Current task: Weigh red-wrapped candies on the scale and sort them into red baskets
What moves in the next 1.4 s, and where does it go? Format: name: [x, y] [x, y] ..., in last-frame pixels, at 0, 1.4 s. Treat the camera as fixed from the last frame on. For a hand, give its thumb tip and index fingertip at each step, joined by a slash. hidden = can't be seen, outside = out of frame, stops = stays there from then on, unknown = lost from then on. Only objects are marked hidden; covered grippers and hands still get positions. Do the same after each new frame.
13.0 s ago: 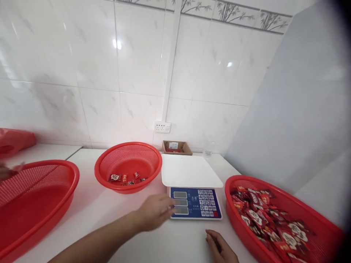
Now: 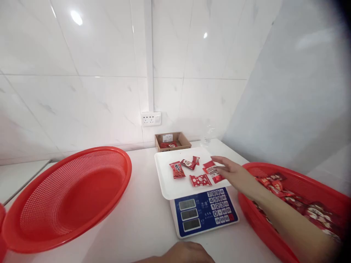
round red plastic basket: [71, 197] [81, 196]
left hand: outside [138, 211]/[134, 185]
right hand: [217, 167]/[210, 157] [236, 235]/[230, 223]

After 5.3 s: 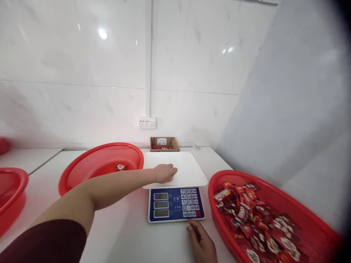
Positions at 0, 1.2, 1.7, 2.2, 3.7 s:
small orange-red candy: hidden [149, 164] [112, 180] stops
left hand: [172, 177]/[173, 176] [152, 165]/[151, 166] unknown

